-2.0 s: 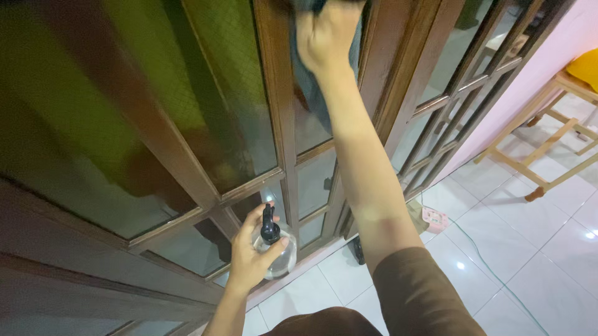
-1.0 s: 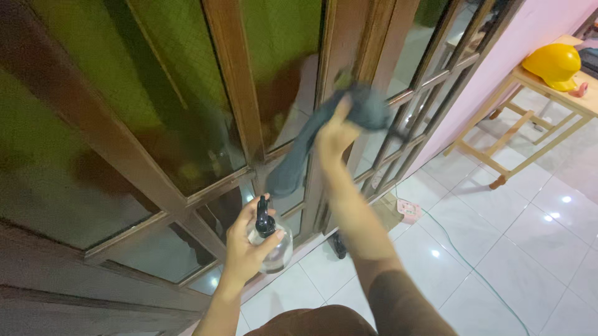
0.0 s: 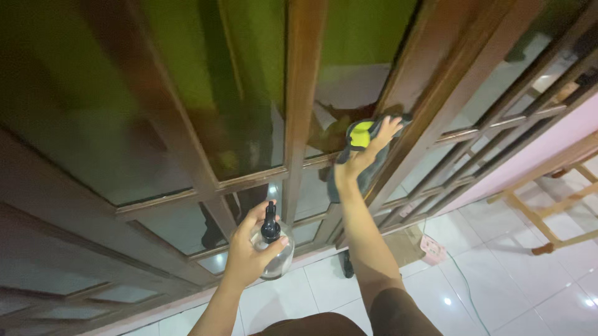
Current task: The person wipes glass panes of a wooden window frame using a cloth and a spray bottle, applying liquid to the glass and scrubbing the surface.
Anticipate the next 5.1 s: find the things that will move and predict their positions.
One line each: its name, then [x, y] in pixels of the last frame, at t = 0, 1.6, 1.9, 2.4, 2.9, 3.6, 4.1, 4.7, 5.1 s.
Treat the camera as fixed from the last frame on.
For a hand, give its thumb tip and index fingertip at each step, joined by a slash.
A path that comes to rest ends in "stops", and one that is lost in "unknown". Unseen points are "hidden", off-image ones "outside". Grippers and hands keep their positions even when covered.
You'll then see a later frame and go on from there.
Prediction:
clear spray bottle with black nozzle: [272, 247] [162, 258] [161, 257] [162, 255] [163, 257] [163, 258] [160, 259] [153, 259] [150, 260]
gray and yellow cleaning cloth: [363, 152] [270, 62] [272, 83] [249, 169] [255, 61] [227, 165] [208, 128] [170, 56] [192, 172]
left hand: [285, 241]/[273, 205] [176, 254]/[177, 213] [176, 254]/[178, 214] [178, 252]/[177, 212] [175, 255]/[178, 215] [176, 255]/[177, 216] [174, 255]/[174, 220] [168, 253]/[164, 214] [165, 256]/[160, 215]
right hand: [362, 133]/[387, 120] [289, 11]/outside [295, 56]/[306, 22] [248, 159]/[263, 146] [257, 46]/[256, 3] [225, 152]/[243, 133] unknown

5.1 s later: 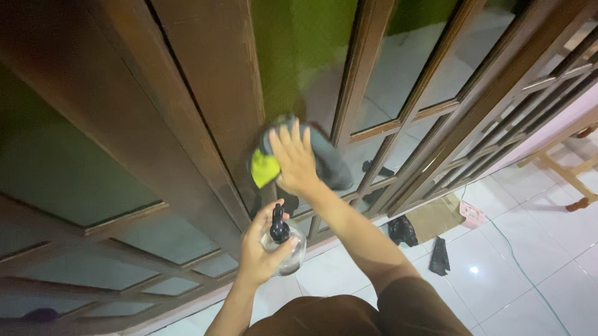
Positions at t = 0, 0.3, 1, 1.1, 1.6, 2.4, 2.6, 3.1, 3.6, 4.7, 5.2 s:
clear spray bottle with black nozzle: [282, 245] [283, 243] [280, 251] [280, 250] [279, 248] [269, 254] [264, 252] [241, 263] [248, 267] [334, 255] [329, 265]
gray and yellow cleaning cloth: [294, 159] [297, 173] [303, 63] [305, 72] [297, 181] [259, 73] [263, 170] [280, 188] [292, 195] [388, 158] [359, 171]
left hand: [295, 239]/[280, 203] [295, 239]/[279, 202] [291, 245]/[276, 208] [291, 245]/[276, 208] [291, 245]/[275, 207] [281, 252]/[261, 214] [274, 252]/[256, 214] [250, 262]/[234, 222] [256, 265]/[243, 224] [340, 255]/[335, 216] [335, 267]/[332, 226]
right hand: [278, 158]/[274, 127] [298, 176]/[288, 156] [307, 15]/outside [306, 32]/outside [284, 177]/[300, 153] [254, 56]/[248, 25] [258, 165]/[260, 140] [280, 174]/[291, 157] [301, 176]/[311, 162] [394, 142]/[415, 135] [359, 172]/[370, 158]

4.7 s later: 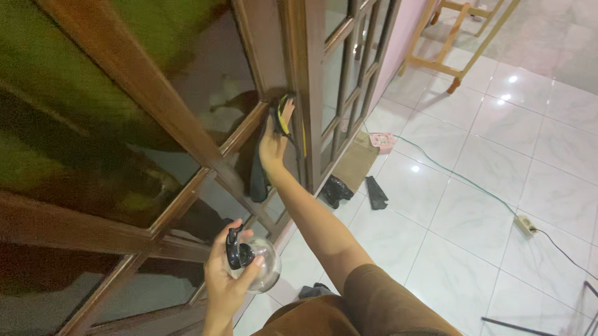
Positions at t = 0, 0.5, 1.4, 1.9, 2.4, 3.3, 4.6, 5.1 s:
clear spray bottle with black nozzle: [253, 261] [254, 273] outside outside outside outside outside outside
gray and yellow cleaning cloth: [274, 135] [258, 160] [196, 225] [188, 241] [84, 138] [220, 231] [207, 227] [228, 243]
left hand: [260, 258]/[238, 224] [260, 272]/[239, 235] outside/[137, 319] outside/[130, 323] outside/[129, 327] outside outside/[145, 320] outside/[144, 320]
right hand: [270, 118]/[286, 102] [258, 162]/[261, 143] [187, 224]/[186, 209] [185, 218]/[183, 206] [72, 134]/[59, 121] [208, 229]/[208, 249] [190, 236]/[194, 216] [225, 242]/[229, 233]

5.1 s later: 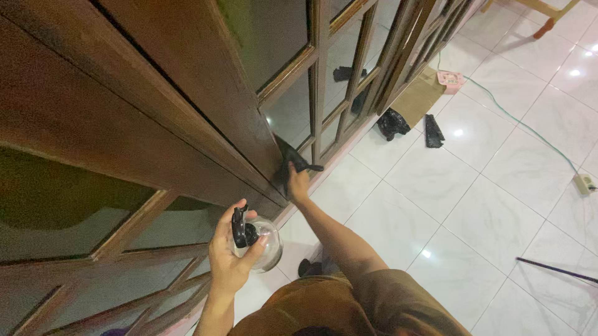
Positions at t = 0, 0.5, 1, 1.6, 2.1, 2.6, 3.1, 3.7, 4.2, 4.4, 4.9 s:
clear spray bottle with black nozzle: [256, 242] [284, 217] [306, 200] [308, 199] [304, 193] [302, 179] [322, 172] [336, 158] [332, 162] [320, 177] [282, 198]
gray and yellow cleaning cloth: [292, 163] [311, 159] [337, 159] [346, 167] [356, 169] [342, 184] [374, 146] [386, 136] [381, 141] [367, 143] [287, 100]
left hand: [266, 238]/[243, 203] [291, 213]/[291, 172] [310, 198]/[313, 157] [316, 206]/[322, 164] [317, 205]/[332, 167] [316, 183]/[323, 143] [332, 157]/[318, 145] [345, 145]/[327, 124] [344, 153]/[329, 134] [329, 165]/[312, 142] [288, 191]/[265, 168]
right hand: [290, 161]/[294, 154] [332, 145]/[316, 140] [351, 159]/[349, 149] [360, 170]/[345, 154] [364, 166]/[359, 130] [361, 193]/[340, 164] [387, 148]/[371, 133] [399, 139]/[384, 123] [392, 144]/[378, 129] [374, 141]/[364, 129] [278, 126]/[292, 132]

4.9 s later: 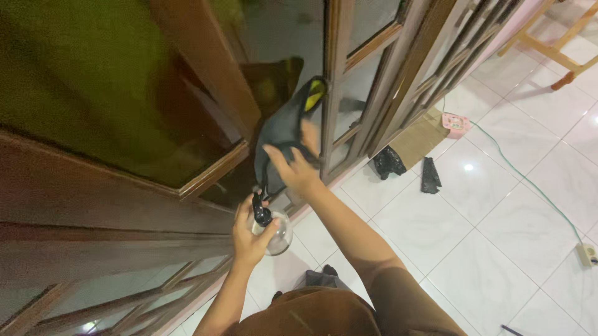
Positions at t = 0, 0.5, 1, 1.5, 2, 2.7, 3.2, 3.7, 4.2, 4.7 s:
clear spray bottle with black nozzle: [270, 228] [252, 242] [252, 242] [250, 244] [251, 245] [250, 246] [256, 243] [264, 239] stops
gray and yellow cleaning cloth: [287, 131] [303, 153] [313, 104] [310, 161] [306, 147] [350, 114] [339, 132] [337, 103] [353, 119] [341, 133]
left hand: [277, 221]/[257, 196] [260, 237]/[239, 209] [260, 238]/[240, 210] [258, 240]/[238, 212] [258, 240]/[239, 213] [259, 242]/[240, 212] [264, 239]/[245, 211] [272, 233]/[253, 205] [275, 231]/[256, 203] [275, 232]/[257, 203]
right hand: [276, 154]/[289, 161] [302, 142]/[296, 145] [303, 111]/[313, 92] [310, 159]/[316, 155] [288, 151]/[291, 138] [360, 121]/[356, 104] [334, 127]/[330, 124] [329, 108]/[340, 87] [345, 115]/[346, 115] [342, 126]/[342, 125]

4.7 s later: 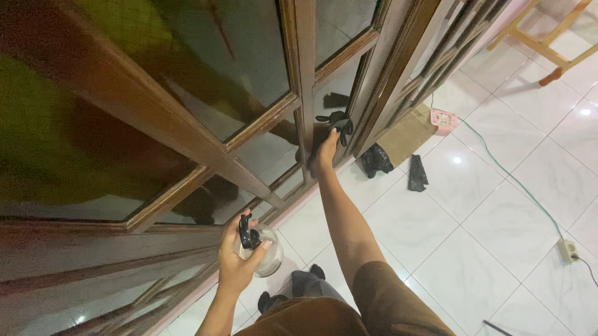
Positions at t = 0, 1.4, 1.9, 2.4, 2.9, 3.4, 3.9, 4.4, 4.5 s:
clear spray bottle with black nozzle: [258, 248] [258, 253] [258, 252] [254, 258] [230, 266] [222, 267] [221, 270] [210, 277] [209, 279]
gray and yellow cleaning cloth: [335, 135] [333, 133] [382, 55] [302, 134] [295, 118] [298, 165] [286, 175] [252, 179] [248, 186]
left hand: [267, 244]/[248, 214] [265, 247]/[241, 219] [264, 247]/[241, 218] [263, 255]/[238, 225] [236, 261]/[211, 233] [229, 262]/[205, 234] [230, 265]/[206, 236] [219, 271]/[191, 243] [216, 273]/[189, 244]
right hand: [335, 129]/[335, 126] [340, 121]/[335, 117] [368, 38]/[394, 16] [277, 139]/[298, 111] [266, 118]/[284, 88] [309, 142]/[320, 133] [292, 159]/[285, 155] [230, 189]/[237, 175] [227, 198]/[241, 178]

